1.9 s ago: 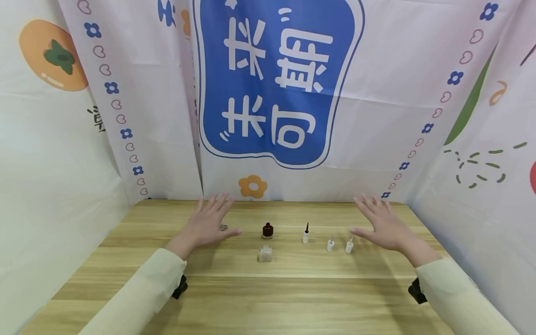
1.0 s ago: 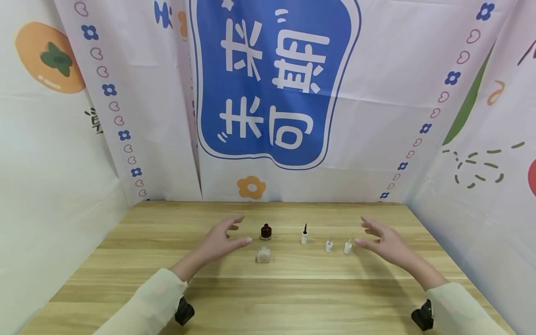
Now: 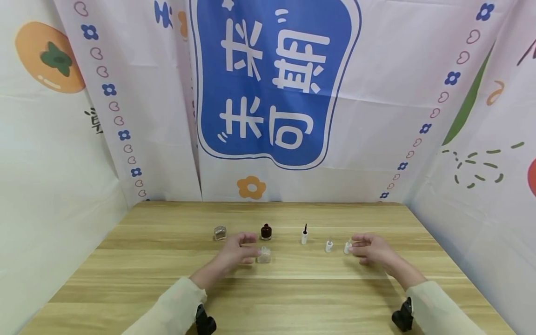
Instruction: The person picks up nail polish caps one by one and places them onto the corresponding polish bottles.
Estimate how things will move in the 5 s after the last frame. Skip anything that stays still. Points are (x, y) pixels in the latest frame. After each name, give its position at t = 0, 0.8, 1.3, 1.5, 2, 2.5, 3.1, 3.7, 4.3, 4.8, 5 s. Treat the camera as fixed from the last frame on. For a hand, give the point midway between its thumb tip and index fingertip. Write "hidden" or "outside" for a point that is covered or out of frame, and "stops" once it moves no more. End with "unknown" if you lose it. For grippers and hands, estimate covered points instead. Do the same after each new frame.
white nail polish brush cap: (348, 248) (348, 248) (348, 248) (348, 247) (350, 246) (350, 240) (344, 236) (323, 240) (307, 242) (300, 244) (300, 245)
left hand: (252, 245) (256, 253) (258, 254) (258, 254) (257, 251) (258, 250) (261, 248) (262, 249) (263, 250) (265, 252) (266, 253)
right hand: (342, 244) (338, 249) (338, 249) (338, 249) (339, 248) (341, 242) (334, 237) (313, 242) (297, 244) (290, 246) (288, 247)

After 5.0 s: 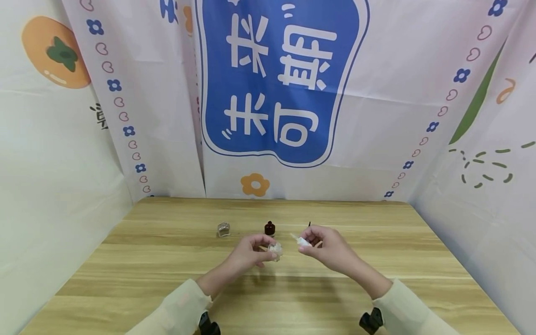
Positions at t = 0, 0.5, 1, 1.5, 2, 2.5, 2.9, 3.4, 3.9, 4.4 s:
pale translucent nail polish bottle: (276, 251) (276, 252) (276, 255) (277, 256) (279, 257) stops
white nail polish brush cap: (304, 243) (301, 246) (298, 248) (297, 248) (295, 246) (292, 246) (290, 247) stops
right hand: (292, 245) (288, 250) (286, 252) (286, 252) (282, 250) (280, 250) (278, 253) (276, 255) (276, 255) (277, 249)

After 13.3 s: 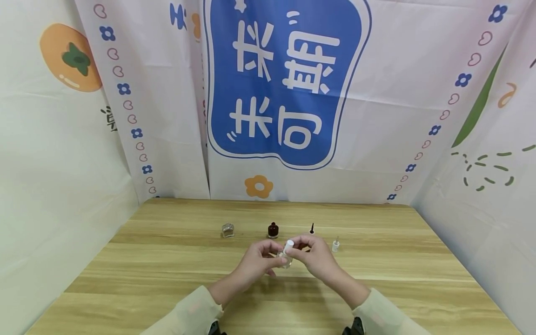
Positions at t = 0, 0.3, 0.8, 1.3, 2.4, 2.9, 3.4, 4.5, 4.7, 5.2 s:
pale translucent nail polish bottle: (286, 260) (286, 260) (285, 256) (284, 255) (281, 246) (279, 247) stops
white nail polish brush cap: (289, 246) (289, 245) (289, 243) (288, 242) (284, 235) (283, 236) (283, 237) (281, 240) stops
left hand: (280, 257) (280, 255) (280, 252) (280, 250) (275, 243) (273, 244) (272, 244) stops
right hand: (278, 249) (279, 248) (281, 245) (280, 243) (275, 236) (274, 237) (274, 238) stops

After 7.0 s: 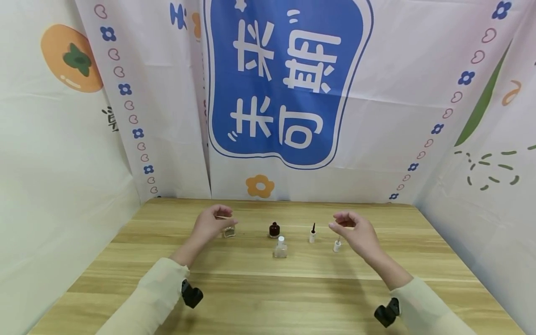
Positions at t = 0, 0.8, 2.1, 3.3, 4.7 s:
grayish glass nail polish bottle: (229, 230) (229, 230) (229, 230) (231, 228) (243, 223)
white nail polish brush cap: (337, 246) (337, 246) (337, 246) (339, 244) (341, 228)
left hand: (227, 217) (220, 222) (223, 231) (224, 229) (237, 224)
right hand: (324, 220) (338, 235) (328, 248) (330, 245) (330, 230)

